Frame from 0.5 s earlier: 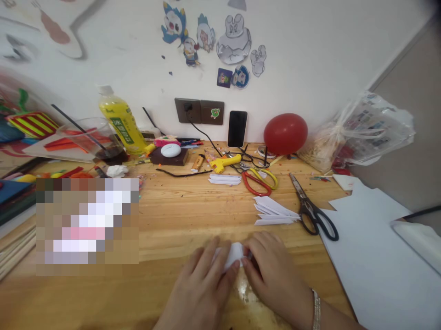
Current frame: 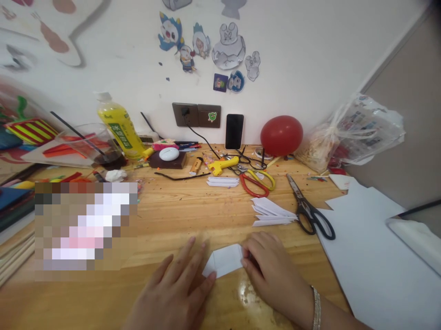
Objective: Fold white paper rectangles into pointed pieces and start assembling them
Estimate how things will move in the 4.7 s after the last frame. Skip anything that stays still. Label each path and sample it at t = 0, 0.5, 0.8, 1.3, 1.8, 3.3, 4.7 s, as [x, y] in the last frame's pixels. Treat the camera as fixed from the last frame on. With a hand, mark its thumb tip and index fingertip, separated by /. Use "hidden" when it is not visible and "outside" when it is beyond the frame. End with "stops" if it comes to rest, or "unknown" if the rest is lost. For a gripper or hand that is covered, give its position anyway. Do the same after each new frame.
white folded paper piece: [225, 260] [224, 261] [223, 286] [228, 260] [231, 262] [228, 254] [227, 254]
left hand: [197, 295]/[216, 274] [205, 267]/[208, 245] [219, 284]/[228, 248] [219, 265]/[217, 270] [219, 271]/[218, 269] [209, 258]/[213, 268] [206, 257]/[208, 258]
right hand: [247, 258]/[247, 263] [242, 284]/[229, 278] [241, 287]/[223, 287] [243, 266]/[238, 257] [246, 263]/[243, 264] [247, 257]/[246, 264] [243, 261]/[233, 263]

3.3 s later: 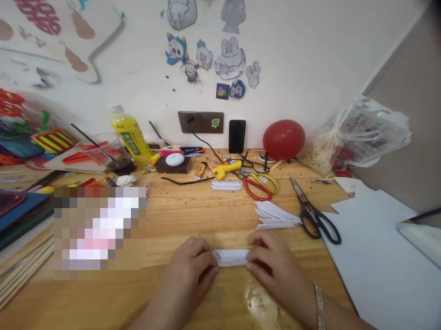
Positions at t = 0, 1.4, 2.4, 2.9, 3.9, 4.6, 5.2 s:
white folded paper piece: [232, 258] [231, 257] [234, 250] [235, 259] [241, 260] [243, 276] [240, 280]
left hand: [213, 261]/[217, 271] [211, 260]/[212, 261] [221, 252]/[225, 255] [226, 257]/[226, 264] [227, 258]/[215, 280] [234, 274]/[219, 290] [230, 278]/[233, 293]
right hand: [251, 260]/[250, 268] [246, 264]/[237, 267] [247, 247]/[242, 251] [245, 260]/[246, 264] [256, 255]/[264, 265] [256, 278]/[247, 262] [242, 283]/[245, 297]

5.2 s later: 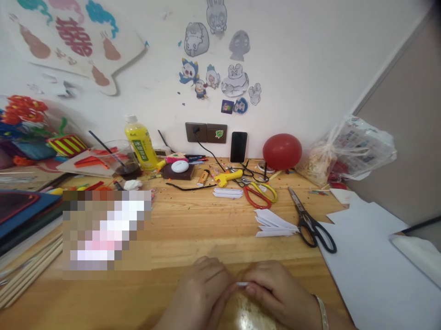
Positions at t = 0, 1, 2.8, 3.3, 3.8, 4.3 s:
white folded paper piece: [241, 284] [239, 288] [243, 294] [243, 287] [241, 282] [241, 289]
left hand: [232, 281]/[234, 296] [236, 283]/[227, 294] [236, 291]/[228, 305] [232, 287]/[230, 306] [231, 284]/[225, 308] [236, 285]/[231, 303]
right hand: [243, 286]/[245, 302] [243, 286]/[233, 286] [252, 299]/[250, 297] [251, 289]/[249, 296] [253, 278]/[254, 290] [247, 284]/[249, 295]

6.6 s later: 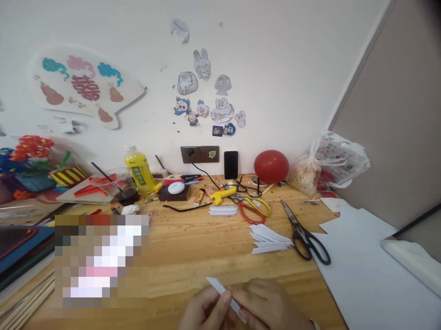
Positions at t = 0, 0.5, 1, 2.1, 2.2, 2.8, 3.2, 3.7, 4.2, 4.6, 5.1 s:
white folded paper piece: [227, 299] hidden hidden [223, 312] [224, 313] [211, 302] [216, 321] [210, 302] [214, 311] [209, 290] [223, 301]
white folded paper piece: [269, 248] [260, 242] [235, 290] [241, 304] [241, 305] [240, 287] [238, 305] [237, 290] [234, 298] [236, 278] [231, 284]
right hand: [242, 308]/[228, 298] [271, 251]/[265, 252] [251, 284]/[249, 294] [251, 301]/[265, 315] [251, 301]/[267, 314] [263, 276]/[254, 274] [251, 296]/[261, 324] [252, 281]/[258, 307] [247, 296]/[249, 310] [243, 291]/[242, 294] [242, 305]/[230, 277]

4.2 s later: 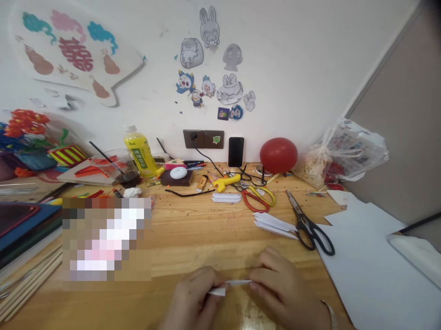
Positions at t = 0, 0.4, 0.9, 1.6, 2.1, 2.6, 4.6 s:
white folded paper piece: [217, 291] [213, 272] [227, 283] [228, 284] [233, 288] [236, 292] [205, 260]
white folded paper piece: [238, 282] [240, 263] [237, 269] [236, 280] [238, 288] [240, 292] [206, 260]
left hand: [222, 284]/[221, 302] [217, 255]/[223, 262] [225, 268]/[236, 263] [227, 271]/[240, 265] [232, 279]/[245, 278] [235, 283]/[246, 278] [216, 258]/[212, 281]
right hand: [251, 280]/[251, 293] [246, 275]/[244, 277] [246, 289]/[234, 262] [244, 303]/[228, 275] [246, 294]/[228, 269] [248, 307]/[228, 268] [275, 235]/[268, 241]

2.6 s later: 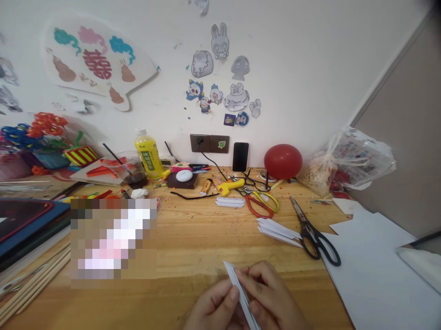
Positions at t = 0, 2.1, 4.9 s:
white folded paper piece: [240, 297] [209, 263] [218, 292]
white folded paper piece: [245, 297] [210, 263] [219, 292]
white folded paper piece: hidden [260, 238] [245, 280]
white folded paper piece: hidden [267, 236] [246, 273]
left hand: [239, 288]/[250, 284] [220, 262]/[216, 285] [227, 288]/[231, 300]
right hand: [252, 313]/[233, 272] [279, 242]/[272, 247] [258, 275]/[261, 288]

